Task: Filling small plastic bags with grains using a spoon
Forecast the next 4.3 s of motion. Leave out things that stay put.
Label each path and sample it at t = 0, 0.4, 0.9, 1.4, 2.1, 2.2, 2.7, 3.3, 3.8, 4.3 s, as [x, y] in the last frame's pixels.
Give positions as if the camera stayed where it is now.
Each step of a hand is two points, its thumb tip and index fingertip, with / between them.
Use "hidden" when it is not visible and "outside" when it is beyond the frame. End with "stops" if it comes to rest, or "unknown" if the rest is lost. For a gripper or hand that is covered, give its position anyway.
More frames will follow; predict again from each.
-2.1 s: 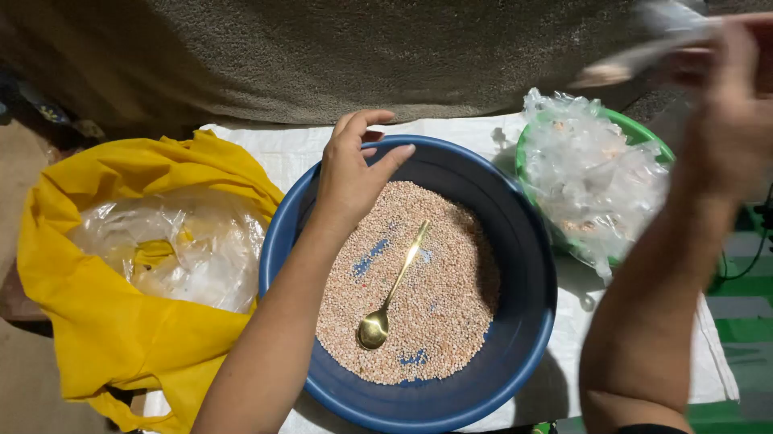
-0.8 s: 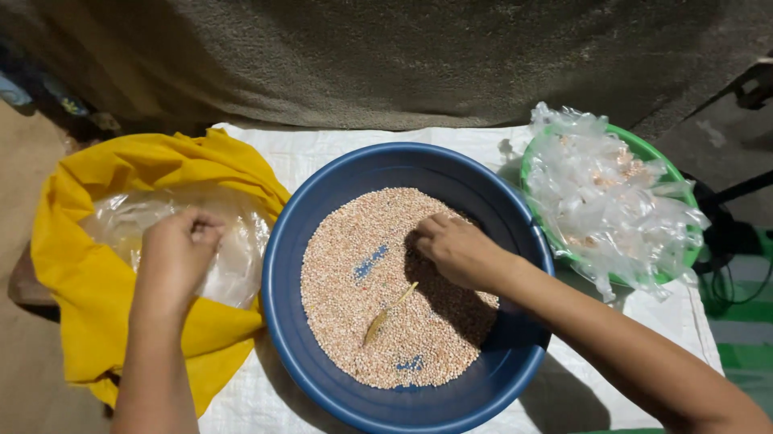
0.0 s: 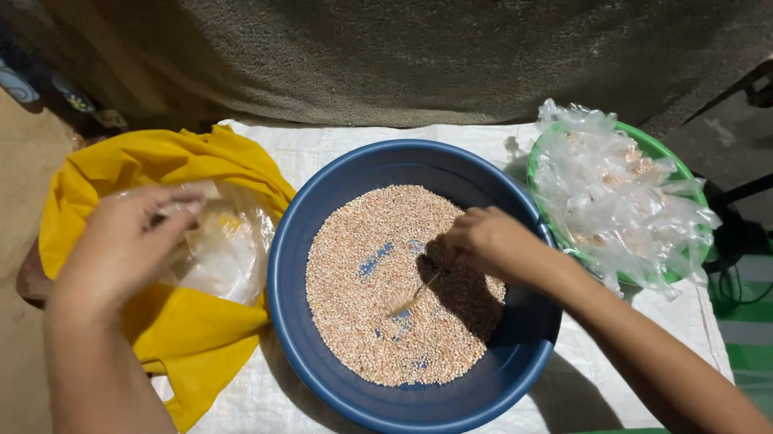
long gold spoon: [428, 285] [452, 232] [443, 240] [452, 193] [457, 152] [475, 135] [510, 114] [492, 102] [496, 104] [458, 173]
small clear plastic bag: [193, 205] [246, 171] [393, 218] [370, 222] [369, 220] [370, 222] [376, 225] [375, 227] [375, 223] [367, 215]
left hand: [194, 209]/[207, 198] [261, 165]/[259, 151] [405, 189]/[394, 137] [400, 181]/[389, 137] [403, 191]/[388, 139] [406, 193]/[390, 140] [410, 205]/[402, 150] [407, 201]/[400, 149] [407, 196]/[398, 149] [395, 178]/[381, 131]
right hand: [460, 259]/[453, 255] [478, 236]/[471, 233] [469, 258]/[460, 247] [486, 148]/[474, 154] [508, 118]/[495, 123] [552, 93]/[536, 99] [593, 57]/[575, 64] [597, 27]/[576, 41] [638, 36]/[595, 49] [509, 126]/[499, 129]

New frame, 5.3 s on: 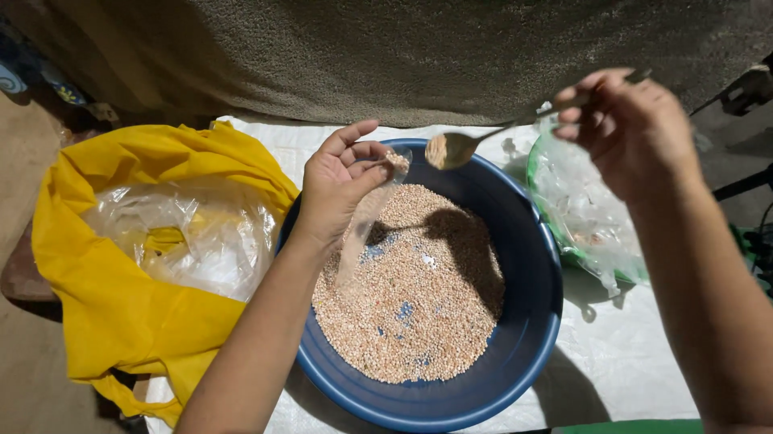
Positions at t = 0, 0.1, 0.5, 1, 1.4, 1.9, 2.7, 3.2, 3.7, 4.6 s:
long gold spoon: [522, 122] [534, 106] [521, 77] [408, 316] stops
small clear plastic bag: [365, 215] [365, 215] [364, 216] [365, 216] [367, 218] [437, 147] [418, 180] [478, 131] [487, 114] [463, 166]
left hand: [392, 172]/[375, 124] [392, 174]/[375, 126] [392, 172]/[374, 126] [397, 170]/[376, 123] [397, 172]/[375, 124] [405, 184]/[392, 141] [459, 126]/[468, 137] [464, 166]/[459, 198] [450, 179]/[451, 204] [411, 226]/[413, 263]
right hand: [606, 77]/[586, 88] [620, 59]/[599, 67] [619, 22]/[592, 27] [436, 234]/[428, 200] [405, 176]/[405, 168] [469, 73]/[494, 76] [453, 105]/[467, 105] outside/[558, 6] outside [522, 69]/[515, 106]

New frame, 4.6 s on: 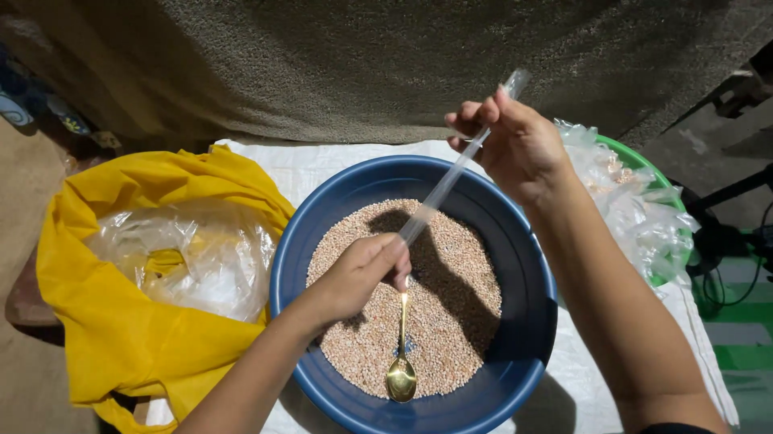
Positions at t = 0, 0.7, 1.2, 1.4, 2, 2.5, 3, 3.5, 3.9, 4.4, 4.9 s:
long gold spoon: [403, 332] [403, 332] [403, 332] [403, 332] [403, 332] [403, 332] [403, 332] [403, 332] [403, 332] [410, 327] [453, 261]
small clear plastic bag: [449, 181] [400, 145] [413, 171] [411, 168] [393, 150] [411, 152] [407, 149] [640, 101] [577, 163] hidden hidden
left hand: [401, 240]/[405, 276] [378, 122]/[378, 125] [421, 162]/[405, 169] [423, 169]/[409, 154] [395, 150]/[392, 145] [417, 155]/[424, 165] [409, 149]/[413, 153] [409, 145]/[412, 147] [412, 150]/[414, 152] [242, 195]/[245, 198] [196, 247]/[159, 229]
right hand: [501, 88]/[496, 122] [419, 157]/[421, 183] [429, 152]/[422, 168] [432, 144]/[427, 164] [395, 175]/[400, 164] [416, 155]/[420, 149] [421, 156]/[417, 148] [687, 97]/[678, 80] [577, 177]/[569, 148] [418, 291]/[417, 289] [487, 251]/[488, 256]

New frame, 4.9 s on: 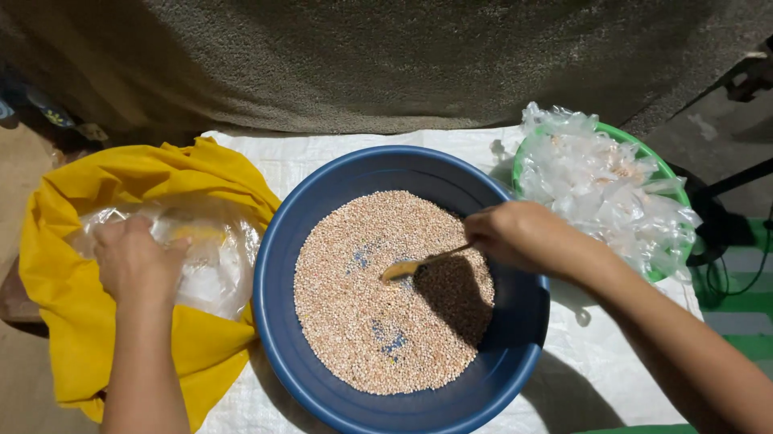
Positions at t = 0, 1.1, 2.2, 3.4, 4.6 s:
long gold spoon: [442, 254] [387, 208] [481, 222] [476, 225] [489, 207]
small clear plastic bag: hidden [205, 208] [341, 190] [370, 207] [367, 212]
left hand: [185, 240]/[147, 222] [212, 176]/[191, 150] [359, 160]/[371, 192] [382, 188]/[357, 177] [384, 178]/[381, 177]
right hand: [479, 243]/[480, 247] [443, 193]/[426, 195] [542, 248]/[525, 234] [545, 250]/[527, 242] [568, 223]/[544, 216]

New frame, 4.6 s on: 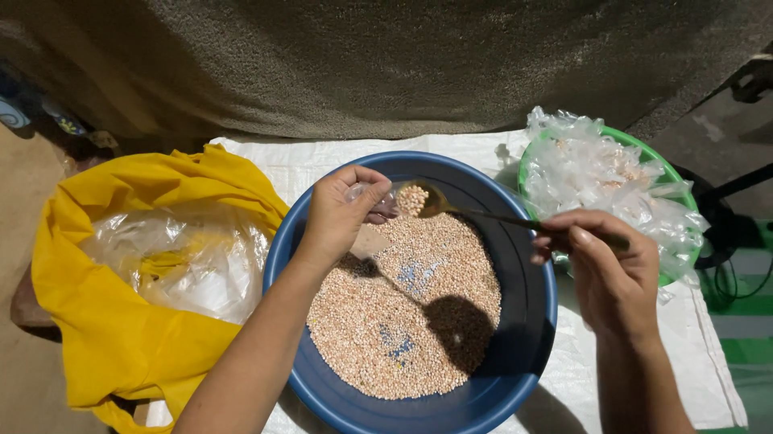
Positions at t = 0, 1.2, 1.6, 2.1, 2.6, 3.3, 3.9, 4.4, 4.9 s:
long gold spoon: [498, 218] [439, 269] [530, 188] [506, 167] [471, 218] [375, 309] stops
small clear plastic bag: [373, 221] [375, 211] [377, 224] [377, 227] [379, 224] [411, 155] [444, 159] [460, 206] [449, 136]
left hand: [390, 186]/[387, 186] [369, 169]/[378, 163] [383, 180]/[395, 184] [386, 185]/[397, 184] [374, 181]/[380, 173] [412, 180]/[403, 168] [408, 230]/[398, 204] [435, 230]/[427, 153] [437, 180]/[446, 202]
right hand: [577, 233]/[552, 225] [508, 246]/[482, 250] [650, 185]/[608, 180] [617, 153]/[581, 153] [542, 197]/[519, 205] [465, 111]/[474, 103] [486, 106]/[491, 107] [462, 145]/[473, 150] [507, 36]/[514, 40]

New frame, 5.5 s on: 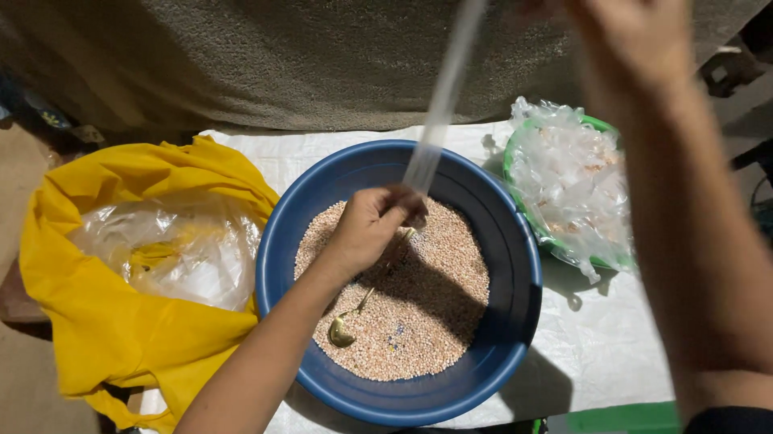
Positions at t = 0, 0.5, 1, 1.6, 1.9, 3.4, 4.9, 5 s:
small clear plastic bag: [435, 133] [434, 115] [439, 132] [443, 171] [426, 168] [408, 195] [562, 127] [659, 98]
left hand: [414, 203]/[426, 210] [413, 203]/[424, 212] [415, 230]/[416, 235] [414, 273]/[416, 269] [441, 196]/[436, 202] [413, 199]/[410, 188] [417, 184]/[415, 170] [406, 178]/[406, 168]
right hand: [423, 157]/[419, 121] [406, 141]/[376, 163] [465, 80]/[425, 85] [461, 75]/[432, 97] [432, 83]/[388, 115] [459, 179]/[456, 195] [574, 130]/[576, 125] [678, 101]/[688, 93]

